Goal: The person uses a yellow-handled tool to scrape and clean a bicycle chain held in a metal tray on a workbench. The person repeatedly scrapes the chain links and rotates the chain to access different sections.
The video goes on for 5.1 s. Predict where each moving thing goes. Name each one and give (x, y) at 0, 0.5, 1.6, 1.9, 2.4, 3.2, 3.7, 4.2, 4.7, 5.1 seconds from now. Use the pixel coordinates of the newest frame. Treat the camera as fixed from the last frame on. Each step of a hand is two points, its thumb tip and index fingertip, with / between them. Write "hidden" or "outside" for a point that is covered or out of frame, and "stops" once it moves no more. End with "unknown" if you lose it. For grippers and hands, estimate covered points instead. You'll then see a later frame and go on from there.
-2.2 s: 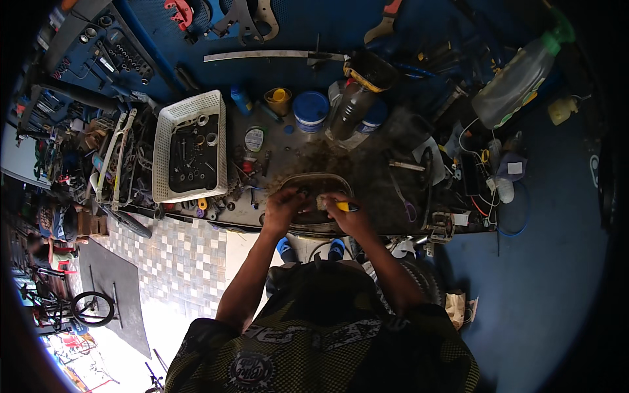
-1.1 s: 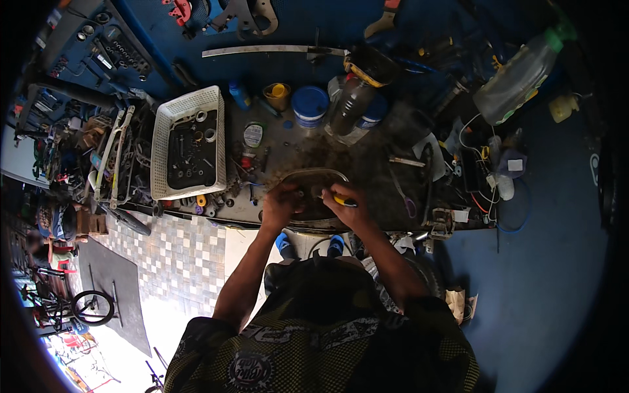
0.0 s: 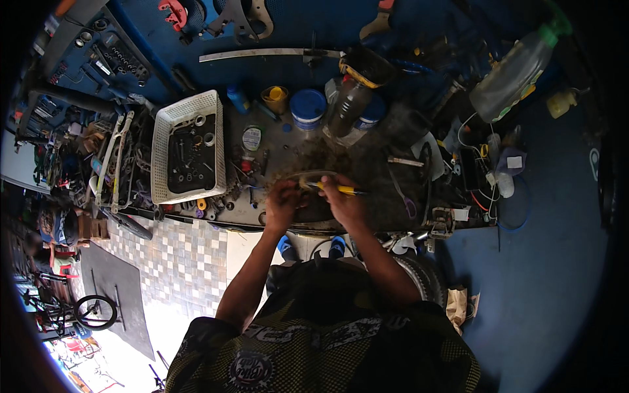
yellow-handled brush: (339, 189) (338, 197) (333, 191) (337, 194) (337, 212) (328, 204) (322, 204) (324, 208) (328, 200) (336, 197)
right hand: (321, 182)/(323, 192) (323, 186)/(325, 195) (313, 180)/(318, 188) (320, 187)/(331, 193) (327, 208)/(333, 205) (313, 197)/(318, 200) (312, 201)/(318, 199) (313, 204)/(319, 201) (316, 194)/(322, 197) (322, 192)/(329, 196)

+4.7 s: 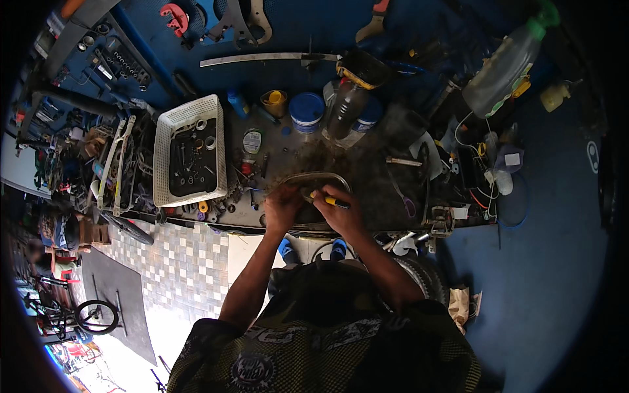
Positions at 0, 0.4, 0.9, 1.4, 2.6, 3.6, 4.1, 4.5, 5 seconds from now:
yellow-handled brush: (328, 200) (336, 197) (327, 207) (325, 219) stops
purple-handled scissors: (402, 195) (402, 195) (402, 195) hidden (375, 197) (331, 200) (324, 197) (328, 195) (345, 187)
right hand: (316, 195)/(322, 198) (322, 194)/(328, 197) (324, 217)/(318, 200) (391, 188)/(392, 176) (357, 198)/(353, 188) (322, 198)/(320, 191) (318, 195)/(316, 191) (320, 196)/(317, 191) (326, 194)/(323, 183)

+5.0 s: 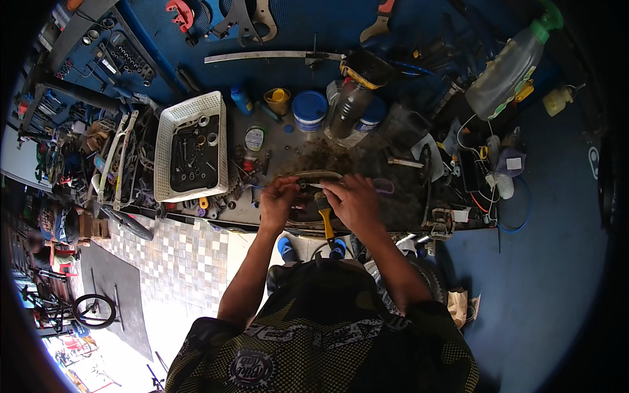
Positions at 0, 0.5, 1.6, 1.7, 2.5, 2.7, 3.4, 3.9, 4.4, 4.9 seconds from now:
purple-handled scissors: (346, 186) (346, 184) (333, 201) (333, 198) (331, 193) (334, 196) (335, 199) (320, 199) (326, 204) (346, 200)
right hand: (327, 193)/(324, 182) (325, 194)/(321, 187) (321, 199)/(321, 191) (321, 198)/(321, 190) (314, 188)/(314, 184) (319, 191)/(320, 184) (315, 194)/(316, 187) (312, 196)/(312, 190) (318, 194)/(318, 186) (328, 203)/(326, 196)

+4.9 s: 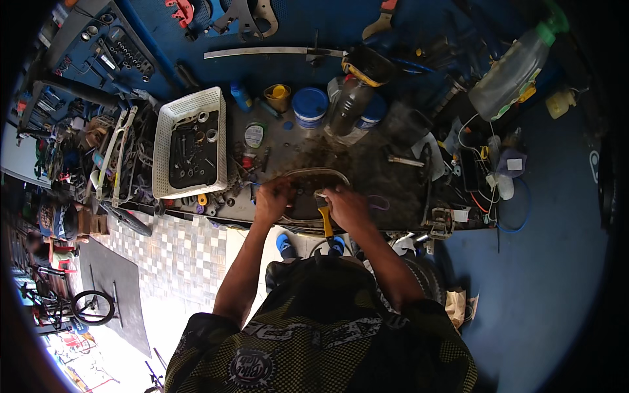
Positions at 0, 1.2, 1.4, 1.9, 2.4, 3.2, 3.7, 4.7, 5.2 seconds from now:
purple-handled scissors: (346, 198) (335, 199) (329, 199) (326, 198) (342, 198) (333, 199) (330, 198) (329, 202) (348, 201)
small round metal bearing: hidden (297, 190) (295, 186) (299, 181) (299, 181) (300, 180) (301, 178) (301, 179) hidden
left hand: (288, 186)/(291, 178) (290, 191)/(290, 182) (291, 190)/(291, 183) (292, 184)/(294, 179) (291, 203)/(294, 199) (294, 186)/(297, 174) (294, 184)/(300, 170) (292, 184)/(298, 175) (291, 184)/(290, 182)
right hand: (327, 201)/(326, 194) (310, 195)/(310, 189) (308, 193)/(307, 186) (313, 191)/(312, 183) (326, 195)/(325, 186) (318, 194)/(318, 186) (314, 190)/(315, 182) (318, 188)/(317, 183) (327, 199)/(326, 193)

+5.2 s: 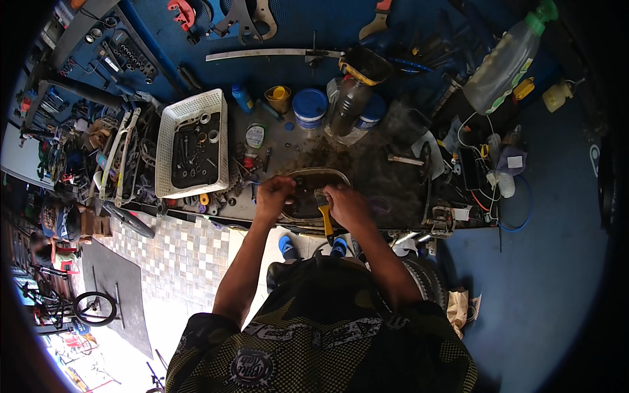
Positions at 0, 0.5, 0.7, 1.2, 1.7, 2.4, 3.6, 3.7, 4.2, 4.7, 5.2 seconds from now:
yellow-handled brush: (325, 213) (325, 213) (325, 213) (325, 213) (331, 189) (336, 195) (335, 191) (337, 192) (338, 187) (331, 206) (324, 199)
purple-handled scissors: (348, 199) (382, 193) (398, 197) (397, 205) stops
left hand: (292, 183)/(291, 182) (289, 185)/(289, 180) (304, 186)/(303, 180) (296, 181)/(294, 171) (290, 192)/(289, 176) (295, 192)/(293, 183) (300, 195)/(299, 187) (301, 194)/(299, 185) (297, 190)/(295, 180) (292, 188)/(295, 178) (300, 196)/(300, 184)
right hand: (327, 199)/(326, 193) (371, 191)/(372, 183) (388, 195)/(388, 185) (350, 229)/(338, 214) (333, 198)/(336, 186) (326, 194)/(334, 197) (319, 184)/(326, 188) (319, 185)/(327, 189) (322, 184)/(328, 190) (322, 210)/(328, 202) (317, 193)/(321, 190)

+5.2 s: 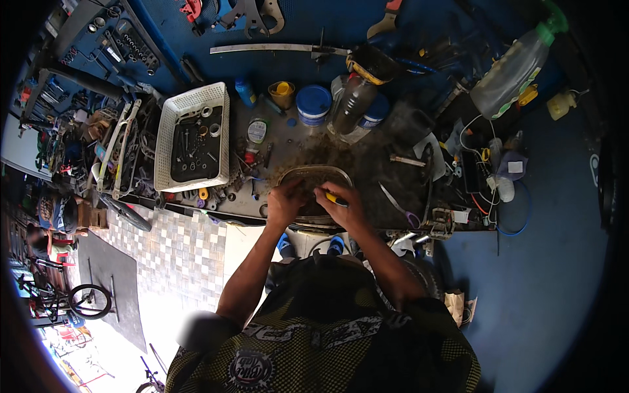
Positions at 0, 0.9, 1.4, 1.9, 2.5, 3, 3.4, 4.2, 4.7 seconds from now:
yellow-handled brush: (330, 197) (333, 203) (336, 198) (336, 192) (332, 205) (332, 209) (340, 200) (326, 192) (341, 187)
right hand: (318, 191)/(322, 187) (320, 198)/(323, 191) (324, 201)/(326, 192) (320, 181)/(320, 189) (318, 203)/(318, 197) (322, 203)/(322, 196) (326, 200)/(327, 191) (308, 187)/(314, 193) (318, 180)/(322, 187)

